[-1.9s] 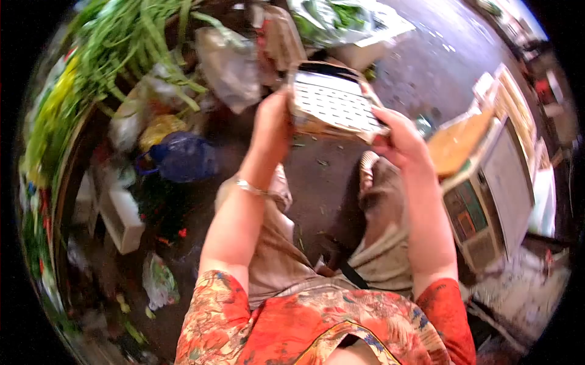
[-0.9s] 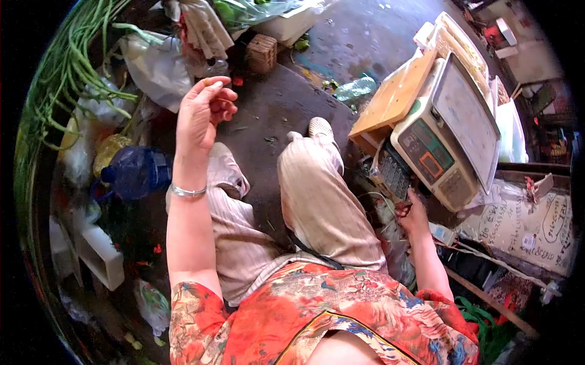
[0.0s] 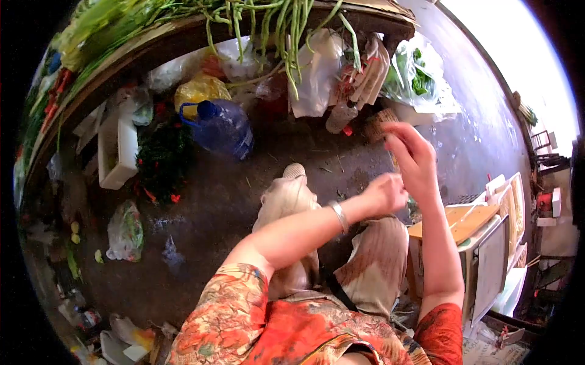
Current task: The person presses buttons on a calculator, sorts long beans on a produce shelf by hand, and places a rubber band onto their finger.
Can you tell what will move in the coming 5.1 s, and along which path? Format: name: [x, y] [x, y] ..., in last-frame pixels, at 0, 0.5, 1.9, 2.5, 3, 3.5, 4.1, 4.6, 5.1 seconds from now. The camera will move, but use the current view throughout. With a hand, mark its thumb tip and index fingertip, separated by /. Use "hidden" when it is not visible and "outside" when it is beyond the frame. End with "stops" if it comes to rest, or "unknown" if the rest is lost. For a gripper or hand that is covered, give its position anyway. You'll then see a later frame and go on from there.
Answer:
bunch of green long beans: [270, 16] [270, 16] outside outside outside outside stops
left hand: [406, 191]/[404, 190] [401, 217]/[406, 213] [389, 216]/[393, 214] [393, 212]/[400, 206] [407, 214]/[415, 200] [414, 208]/[420, 194] [413, 208]/[417, 197] [413, 207]/[418, 196] [408, 206]/[414, 195]
right hand: [391, 140]/[387, 127] [316, 73]/[305, 63] outside [235, 2]/[233, 5] [204, 9]/[206, 1] outside outside [188, 22]/[196, 14] [199, 20]/[206, 15]

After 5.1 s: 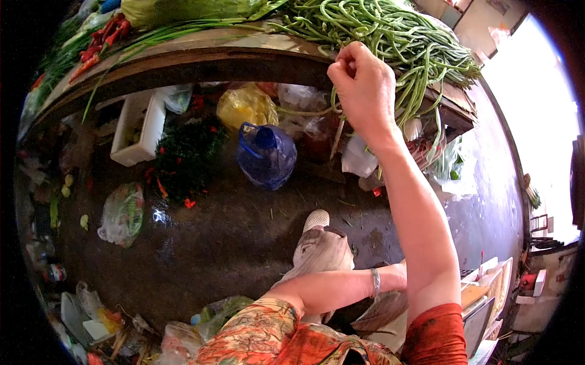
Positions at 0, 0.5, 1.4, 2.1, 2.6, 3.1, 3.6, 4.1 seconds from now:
bunch of green long beans: [379, 35] [386, 34] [388, 37] [395, 33] [391, 31] [389, 30] [386, 56] [386, 56]
left hand: [431, 287]/[435, 278] [433, 286]/[438, 277] [431, 288]/[436, 279] [439, 285]/[441, 271] [438, 281]/[444, 269] [430, 277]/[432, 268] [415, 281]/[414, 276] [403, 220]/[402, 214]
right hand: [337, 63]/[343, 60] [342, 49]/[349, 39] [342, 45]/[351, 56] [339, 39]/[346, 38] [324, 30]/[340, 36] [339, 44]/[345, 44] [418, 196]/[412, 196] [441, 223]/[438, 221]

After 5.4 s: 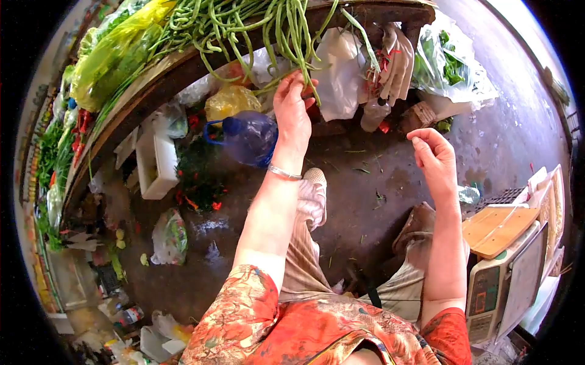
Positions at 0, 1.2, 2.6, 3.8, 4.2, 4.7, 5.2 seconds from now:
bunch of green long beans: [261, 23] [259, 20] outside outside outside outside outside
left hand: [300, 75]/[302, 71] [296, 81]/[303, 72] [288, 85]/[293, 79] outside outside outside outside
right hand: [415, 139]/[409, 138] [416, 142]/[412, 140] [416, 145]/[412, 143] [427, 145]/[423, 143] [433, 145]/[429, 143] stops

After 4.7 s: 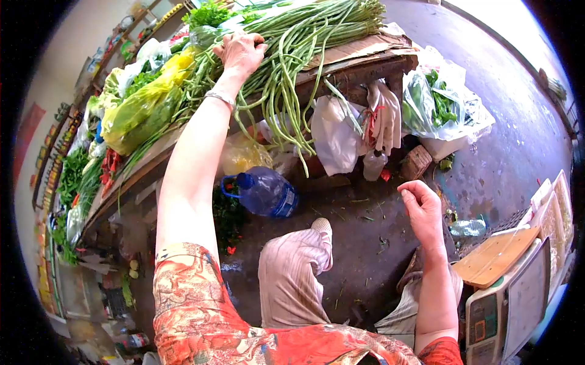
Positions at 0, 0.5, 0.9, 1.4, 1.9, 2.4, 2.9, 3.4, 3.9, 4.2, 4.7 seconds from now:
bunch of green long beans: [283, 47] [281, 49] [284, 50] [285, 49] [286, 49] [283, 46] [250, 57] [251, 59] [244, 62] [243, 62] [265, 54]
left hand: [263, 46]/[261, 42] [258, 40]/[258, 40] [264, 45]/[259, 45] [266, 43]/[264, 44] [271, 48]/[268, 46] [274, 50]/[271, 47] [259, 128]/[261, 109] [202, 119]/[204, 103] [188, 135]/[186, 126] [171, 118]/[170, 113] [191, 77]/[191, 75]

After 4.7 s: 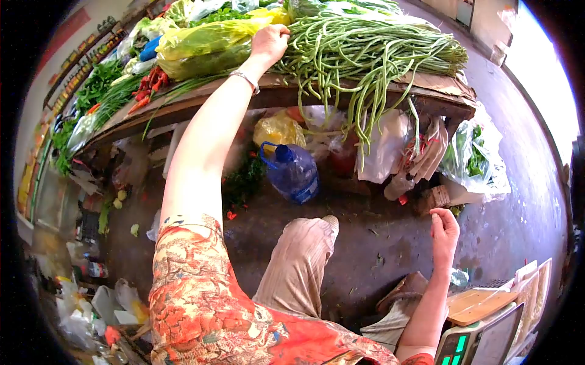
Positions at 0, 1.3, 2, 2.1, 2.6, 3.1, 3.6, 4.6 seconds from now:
left hand: [289, 35]/[288, 32] [308, 36]/[305, 43] [304, 60]/[298, 60] [302, 59]/[298, 60] [278, 35]/[276, 35] [277, 32]/[274, 37] [290, 50]/[296, 54] [283, 65]/[290, 43]

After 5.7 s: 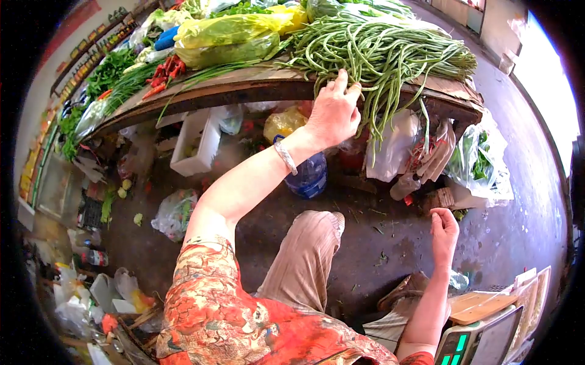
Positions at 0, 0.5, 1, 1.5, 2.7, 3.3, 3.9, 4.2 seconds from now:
left hand: [353, 106]/[355, 85] [343, 49]/[326, 45] [359, 87]/[365, 70] [365, 105]/[375, 85] [325, 52]/[328, 49] [320, 44]/[324, 50] [308, 45]/[314, 45] [335, 25]/[334, 26]

